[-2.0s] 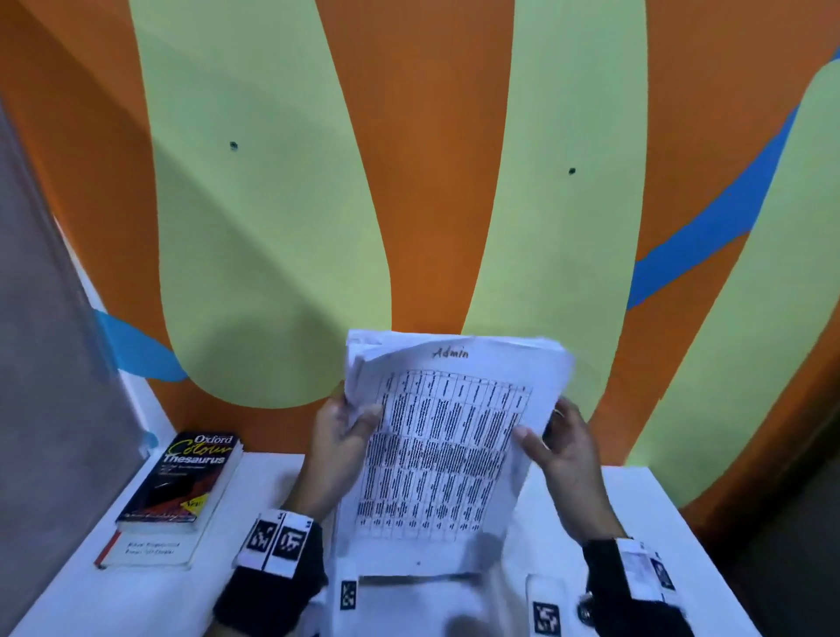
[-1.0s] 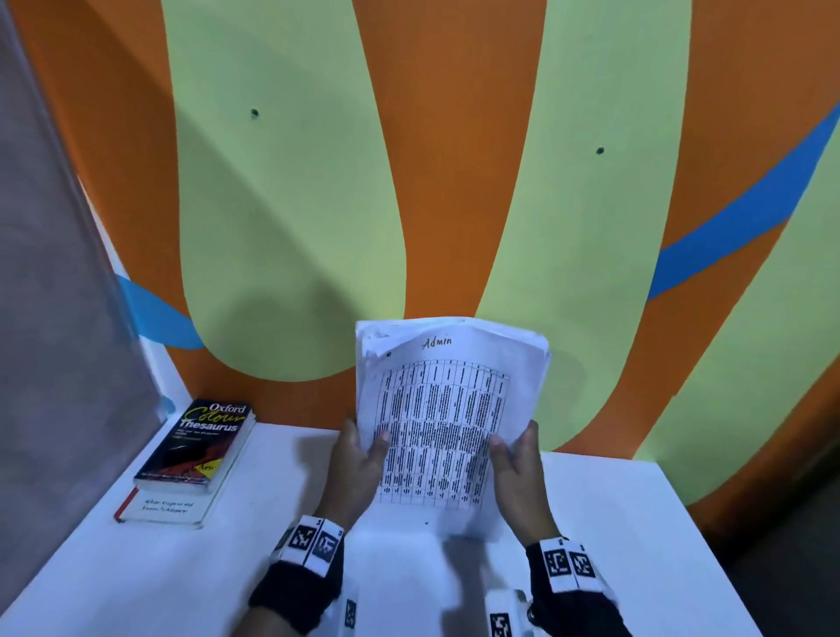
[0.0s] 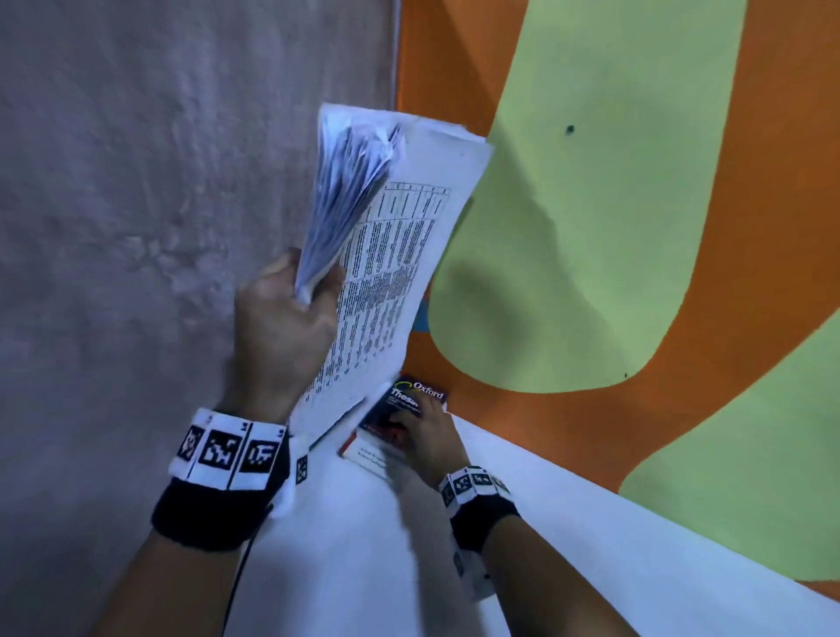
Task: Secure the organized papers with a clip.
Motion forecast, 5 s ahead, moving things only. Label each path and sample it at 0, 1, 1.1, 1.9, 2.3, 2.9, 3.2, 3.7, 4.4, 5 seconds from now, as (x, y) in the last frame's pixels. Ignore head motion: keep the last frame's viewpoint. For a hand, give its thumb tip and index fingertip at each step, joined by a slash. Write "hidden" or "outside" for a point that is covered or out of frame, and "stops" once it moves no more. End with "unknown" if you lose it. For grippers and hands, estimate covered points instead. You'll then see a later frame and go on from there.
stack of printed papers: (371, 269) (481, 369) (511, 399) (701, 526) (731, 518) (731, 537) (748, 544) (723, 539) (739, 544) (753, 551)
black binder clip: hidden (592, 478) (639, 489) (773, 548) (799, 542) outside outside (797, 544) (809, 553) outside
left hand: (335, 265)/(333, 267) (456, 347)/(443, 365) (483, 369)/(467, 384) (651, 477)/(633, 469) (691, 442)/(677, 408) (690, 431)/(644, 423) (696, 443)/(690, 381) (703, 456)/(677, 437) (699, 474)/(688, 449) (715, 441)/(695, 446)
right hand: (400, 448)/(395, 424) (627, 468)/(592, 478) (687, 495)/(633, 481) (784, 568)/(766, 543) (785, 562)/(785, 541) outside outside (826, 566)/(797, 545) (820, 568)/(799, 558) outside/(829, 551)

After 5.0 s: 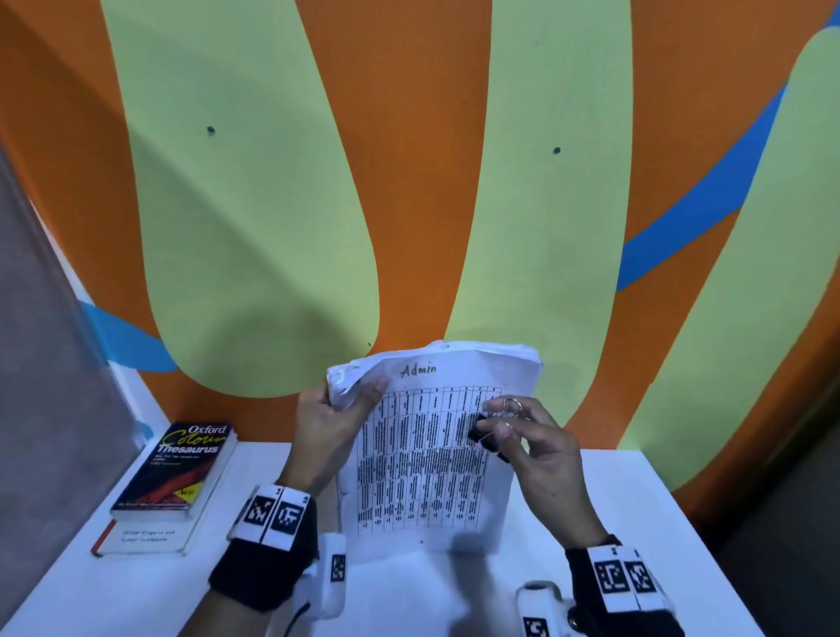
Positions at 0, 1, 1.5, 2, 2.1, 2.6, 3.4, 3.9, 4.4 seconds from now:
stack of printed papers: (428, 453) (420, 452) (426, 456) (418, 457) (420, 458) (424, 460) (417, 460) (421, 434) (424, 434)
black binder clip: (486, 435) (489, 382) (443, 347) (429, 367) (432, 366) (431, 364) (431, 361) (424, 338) (428, 337)
left hand: (386, 379)/(384, 388) (388, 380)/(392, 384) (395, 386)/(398, 387) (399, 384)/(402, 377) (393, 385)/(395, 385) (386, 382)/(383, 408) (382, 378)/(381, 402) (382, 359)/(371, 377) (387, 473)/(374, 471)
right hand: (495, 424)/(477, 426) (491, 362)/(492, 355) (459, 353)/(467, 346) (442, 366)/(447, 359) (447, 366)/(452, 359) (436, 351)/(422, 309) (468, 390)/(512, 372) (491, 364)/(506, 355) (479, 486)/(485, 470)

